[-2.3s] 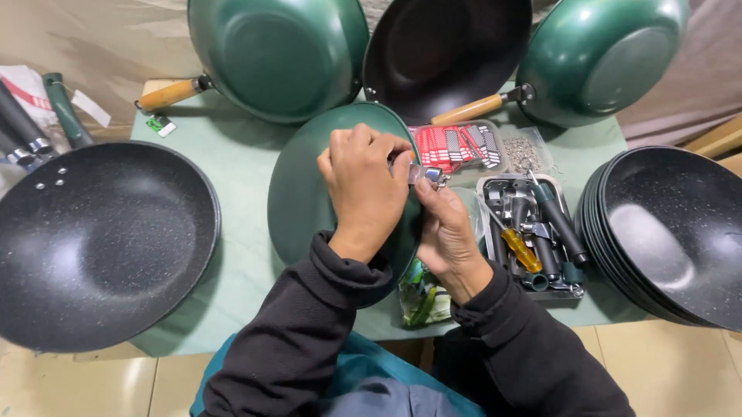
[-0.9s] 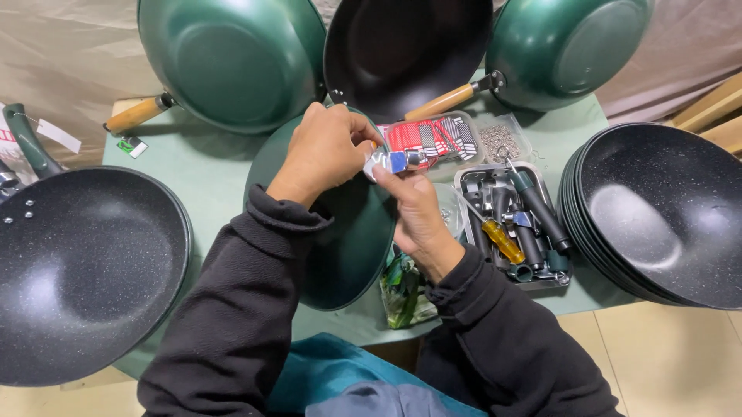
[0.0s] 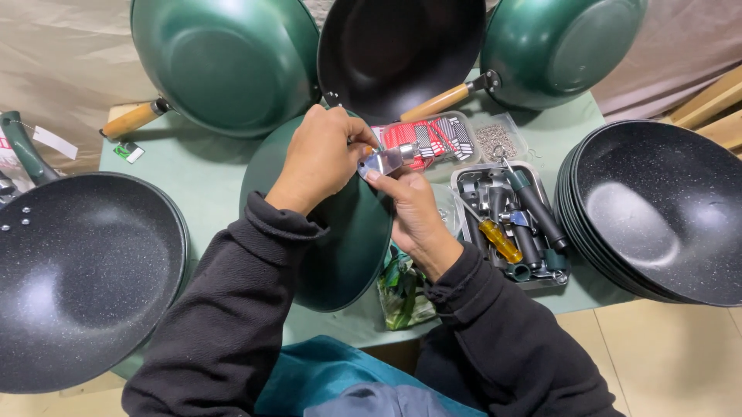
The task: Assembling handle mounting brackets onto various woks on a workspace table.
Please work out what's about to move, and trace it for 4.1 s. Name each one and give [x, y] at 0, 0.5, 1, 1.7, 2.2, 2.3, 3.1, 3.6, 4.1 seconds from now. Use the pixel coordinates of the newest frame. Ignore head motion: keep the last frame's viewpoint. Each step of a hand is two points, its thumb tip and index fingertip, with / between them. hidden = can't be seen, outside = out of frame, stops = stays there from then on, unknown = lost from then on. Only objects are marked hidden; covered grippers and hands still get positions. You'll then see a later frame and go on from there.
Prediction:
green wok with speckled black interior: [319, 213] [318, 213] [321, 210] [291, 220] stops
metal handle mounting bracket: [388, 160] [390, 159] [396, 162] [378, 184] stops
left hand: [364, 145]/[374, 148] [365, 146]/[370, 146] [372, 151]/[376, 151] [354, 175]/[354, 175] [349, 174]/[348, 177] [353, 177]/[349, 178] [357, 179]/[351, 173] [355, 179]/[351, 179] [349, 174]/[352, 175]
right hand: [366, 171]/[371, 159] [368, 172]/[374, 164] [372, 174]/[375, 166] [354, 199]/[353, 190] [352, 199]/[350, 194] stops

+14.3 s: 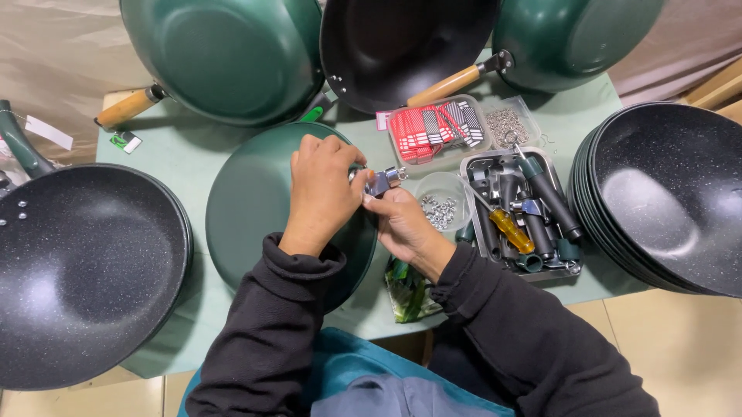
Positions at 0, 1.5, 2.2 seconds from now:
green wok with speckled black interior: [292, 218] [294, 178] [310, 213]
metal handle mounting bracket: [384, 180] [338, 193] [229, 258]
left hand: [363, 173]/[360, 169] [306, 187]/[311, 180] [248, 244]/[228, 239]
right hand: [362, 198]/[357, 192] [324, 209]/[324, 197] [257, 272]/[248, 262]

